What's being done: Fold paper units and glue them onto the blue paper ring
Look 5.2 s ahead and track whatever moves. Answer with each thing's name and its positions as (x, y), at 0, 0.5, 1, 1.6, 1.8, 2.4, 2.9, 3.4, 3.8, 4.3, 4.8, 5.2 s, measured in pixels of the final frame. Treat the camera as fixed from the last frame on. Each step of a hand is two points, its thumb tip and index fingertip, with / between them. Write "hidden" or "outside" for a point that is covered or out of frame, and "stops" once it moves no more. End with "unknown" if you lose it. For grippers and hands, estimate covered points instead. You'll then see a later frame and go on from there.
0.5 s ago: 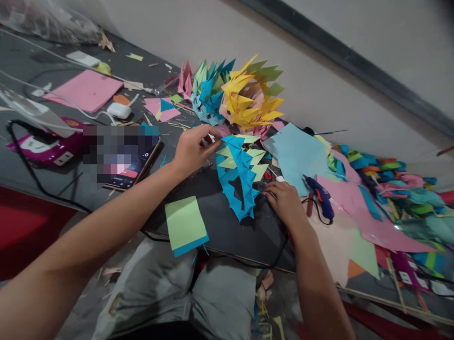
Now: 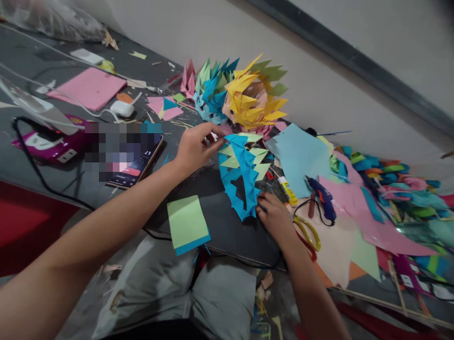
dark blue glue gun: (321, 195) (321, 195) (321, 195) (321, 195) (321, 195) (321, 195) (321, 195) (321, 195) (321, 195) (321, 188) (331, 189) (291, 180)
left hand: (224, 140)/(222, 139) (224, 140)/(222, 140) (226, 141)/(223, 141) (225, 141)/(223, 141) (226, 142)/(223, 141) (225, 143)/(223, 142) (225, 144)/(223, 143) (224, 144)/(223, 142) (228, 150)/(224, 146) (225, 140)/(220, 141) (224, 138)/(223, 136) (219, 137)/(218, 137)
right hand: (256, 201)/(249, 200) (257, 190)/(252, 187) (243, 189)/(241, 192) (238, 201)/(228, 195) (242, 202)/(229, 193) (242, 203)/(229, 195) (243, 205)/(230, 192) (241, 207)/(233, 199) (243, 206)/(232, 198) (316, 188)/(323, 188) (331, 199)/(331, 202) (279, 195)/(292, 186)

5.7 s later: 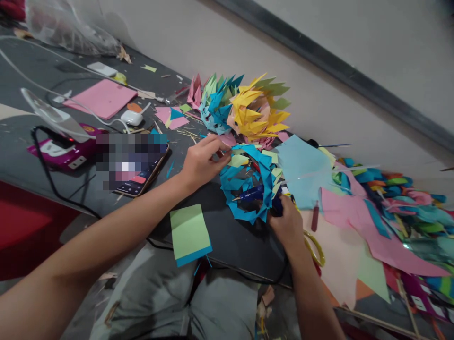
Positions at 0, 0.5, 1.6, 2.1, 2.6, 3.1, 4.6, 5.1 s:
blue paper ring with green spikes: (250, 182) (250, 187) (252, 184) (236, 164) (231, 162) (234, 167) (248, 186) (246, 186)
dark blue glue gun: (262, 197) (257, 197) (308, 190) (323, 205) stops
folded blue paper unit: hidden hidden hidden (250, 187) (246, 188) (248, 189) (237, 195) (235, 193)
left hand: (230, 153)/(227, 155) (232, 155)/(229, 158) (231, 152)/(231, 154) (217, 133)/(216, 132) (215, 130)/(213, 127) (220, 134)/(216, 134) (231, 151)/(230, 154) (231, 150)/(229, 152)
right hand: (263, 206)/(271, 195) (264, 207)/(265, 196) (297, 202)/(314, 197) (294, 192)/(292, 192) (246, 182)/(244, 183) (248, 180)/(245, 180) (236, 216)/(226, 212) (237, 221)/(222, 212)

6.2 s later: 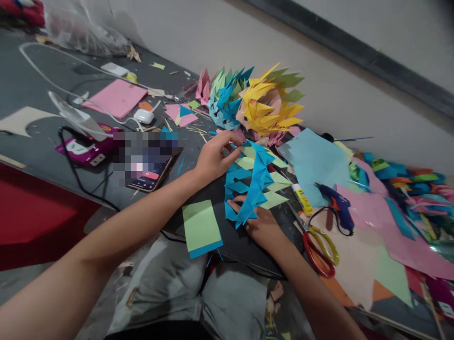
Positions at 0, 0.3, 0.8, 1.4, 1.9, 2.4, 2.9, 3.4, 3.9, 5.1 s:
blue paper ring with green spikes: (253, 182) (253, 183) (244, 170) (264, 181) (268, 183) (259, 178) (252, 181) stops
light green paper square: (201, 225) (201, 225) (201, 225) (201, 225) (201, 225) (201, 225) (205, 225) (211, 220) (236, 228) (245, 236)
blue paper square: (206, 249) (206, 249) (206, 249) (206, 249) (206, 249) (206, 249) (210, 248) (220, 211) (229, 211) (229, 211)
folded blue paper unit: (240, 188) (240, 188) (273, 192) (322, 180) (328, 177) hidden hidden hidden hidden hidden
left hand: (241, 149)/(240, 148) (242, 157)/(242, 150) (240, 143)/(229, 138) (241, 147)/(240, 142) (243, 156)/(241, 141) (238, 151)/(242, 144) (209, 258)/(226, 234) (212, 238)/(215, 242) (225, 241)/(229, 248) (234, 237)/(233, 239)
right hand: (246, 215)/(228, 204) (245, 218)/(228, 205) (250, 218)/(249, 205) (291, 217)/(276, 210) (302, 220)/(309, 216) (284, 209)/(275, 202) (260, 228)/(251, 222) (258, 234)/(259, 225) (247, 244)/(241, 243) (269, 254)/(263, 259)

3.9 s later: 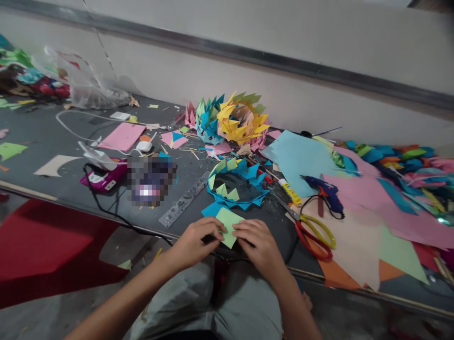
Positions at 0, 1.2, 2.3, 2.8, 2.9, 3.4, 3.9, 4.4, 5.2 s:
light green paper square: (229, 226) (239, 233) (238, 230) (238, 230) (239, 230) (242, 233) (242, 232) (238, 237) (240, 242)
left hand: (219, 236)/(222, 241) (228, 233)/(228, 236) (227, 233)/(229, 232) (226, 238)/(229, 230) (226, 237)/(228, 229) (226, 236)/(234, 231) (233, 221)/(240, 222) (235, 222)/(232, 222) (239, 235)/(237, 231)
right hand: (238, 236)/(233, 236) (259, 242)/(256, 250) (255, 232)/(255, 233) (244, 252)/(240, 240) (253, 255)/(249, 242) (266, 240)/(258, 232) (249, 222)/(247, 229) (251, 227)/(247, 224) (249, 237)/(241, 230)

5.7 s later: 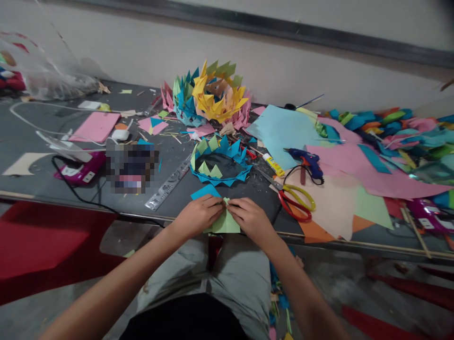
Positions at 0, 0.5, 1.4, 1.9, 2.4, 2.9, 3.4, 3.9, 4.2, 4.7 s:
light green paper square: (226, 217) (226, 220) (227, 216) (232, 208) (225, 199) (223, 205) stops
left hand: (223, 212)/(224, 209) (223, 213)/(226, 207) (228, 203)/(234, 196) (228, 187)/(231, 189) (221, 196)/(216, 191) (215, 196)/(213, 197) (219, 206)/(220, 205) (219, 208)/(220, 207) (219, 207)/(220, 207) (215, 227)/(225, 203)
right hand: (231, 211)/(223, 208) (231, 214)/(225, 209) (249, 211)/(232, 210) (242, 196)/(232, 195) (239, 194)/(237, 198) (230, 198)/(229, 201) (231, 204)/(224, 203) (229, 206)/(223, 207) (230, 206)/(223, 207) (233, 215)/(224, 207)

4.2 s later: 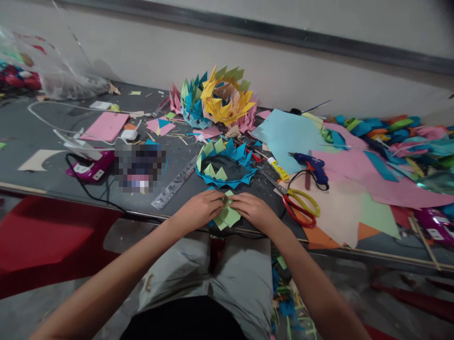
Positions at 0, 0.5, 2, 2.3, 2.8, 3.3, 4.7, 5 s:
light green paper square: (228, 210) (229, 209) (234, 206) (231, 206) (227, 207) (225, 208) (231, 198) (228, 198)
blue paper square: (211, 191) (210, 200) (211, 228) stops
left hand: (223, 208)/(225, 209) (220, 228)/(230, 204) (223, 200)/(225, 199) (218, 199)/(223, 201) (220, 200)/(221, 202) (216, 204)/(218, 203) (222, 206)/(226, 205) (223, 206)/(226, 205)
right hand: (235, 207)/(227, 208) (238, 217)/(228, 208) (235, 199)/(233, 196) (233, 198)/(228, 195) (230, 205)/(225, 203) (232, 207)/(224, 206) (235, 209)/(232, 207) (230, 200)/(231, 202)

